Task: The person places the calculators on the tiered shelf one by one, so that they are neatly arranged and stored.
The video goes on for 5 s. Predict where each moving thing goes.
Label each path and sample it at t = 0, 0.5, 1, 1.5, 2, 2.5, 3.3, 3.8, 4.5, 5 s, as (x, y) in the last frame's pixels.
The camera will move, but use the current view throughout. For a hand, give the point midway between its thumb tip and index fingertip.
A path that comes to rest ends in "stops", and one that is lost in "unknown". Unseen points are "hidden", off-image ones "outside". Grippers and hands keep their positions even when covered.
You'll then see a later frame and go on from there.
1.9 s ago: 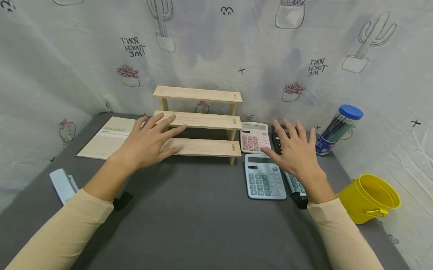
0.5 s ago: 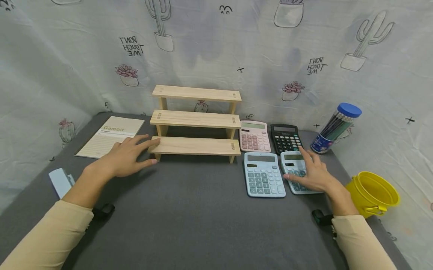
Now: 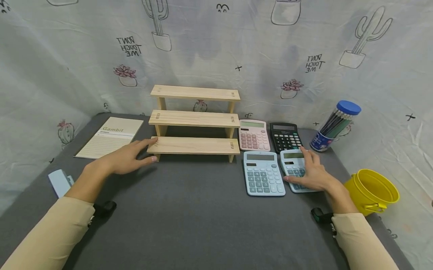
light blue calculator: (300, 171) (300, 169) (295, 159) (290, 151) (278, 141) (261, 131) (229, 112) (216, 103) (205, 96) (194, 93)
right hand: (293, 162) (296, 159) (291, 151) (286, 143) (273, 133) (257, 123) (226, 105) (212, 96) (201, 88) (189, 86)

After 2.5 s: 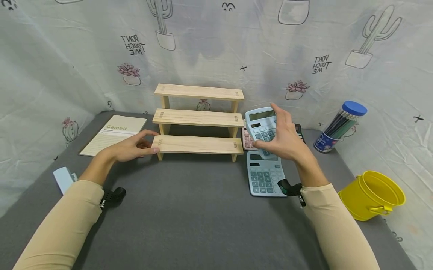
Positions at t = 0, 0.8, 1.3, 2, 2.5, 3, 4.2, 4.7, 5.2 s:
light blue calculator: (265, 131) (235, 113) (221, 104) (210, 96) (200, 92) (195, 90) (181, 85) stops
right hand: (261, 123) (230, 105) (216, 95) (205, 88) (193, 85) (186, 90) (177, 91) (176, 90) (183, 95)

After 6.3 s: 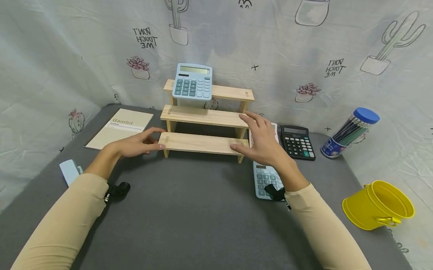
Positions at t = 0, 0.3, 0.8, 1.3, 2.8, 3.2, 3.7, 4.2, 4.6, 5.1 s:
light blue calculator: (272, 178) (272, 178) (272, 178) (272, 178) (274, 177) (275, 177) (275, 176) (282, 166) (282, 155) (274, 140)
right hand: (234, 131) (248, 139) (259, 152) (266, 160) (259, 170) (259, 170) (262, 168) (270, 160) (268, 149) (263, 133)

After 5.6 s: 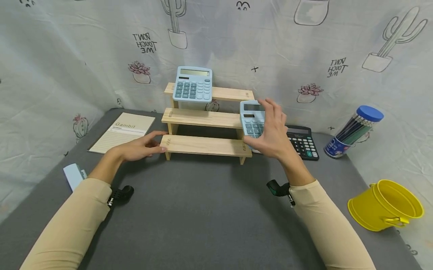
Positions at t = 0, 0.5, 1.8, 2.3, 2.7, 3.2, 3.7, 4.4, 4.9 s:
light blue calculator: (258, 124) (247, 108) (235, 92) (232, 90) stops
right hand: (250, 117) (239, 101) (218, 88) (215, 87) (220, 87) (219, 86) (218, 87) (225, 88) (246, 101)

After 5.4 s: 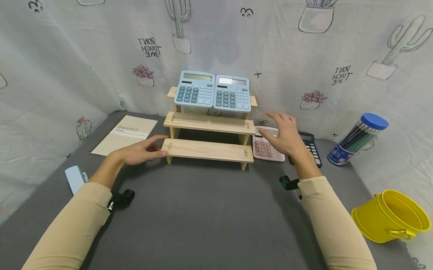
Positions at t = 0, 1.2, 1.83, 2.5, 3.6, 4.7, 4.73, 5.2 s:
black calculator: (304, 150) (302, 149) (302, 148) (302, 148) (309, 148) (307, 140) (306, 140) (285, 142)
right hand: (263, 122) (296, 143) (295, 146) (291, 150) (298, 145) (297, 146) (296, 146) (277, 150)

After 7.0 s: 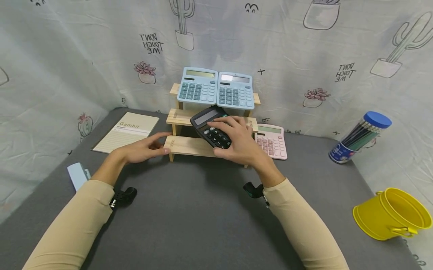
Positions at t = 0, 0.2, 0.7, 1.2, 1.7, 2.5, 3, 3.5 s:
black calculator: (215, 127) (213, 126) (203, 119) (199, 118) (196, 114) stops
right hand: (209, 137) (206, 133) (197, 126) (191, 126) (191, 122) (191, 122) (191, 123) (198, 131)

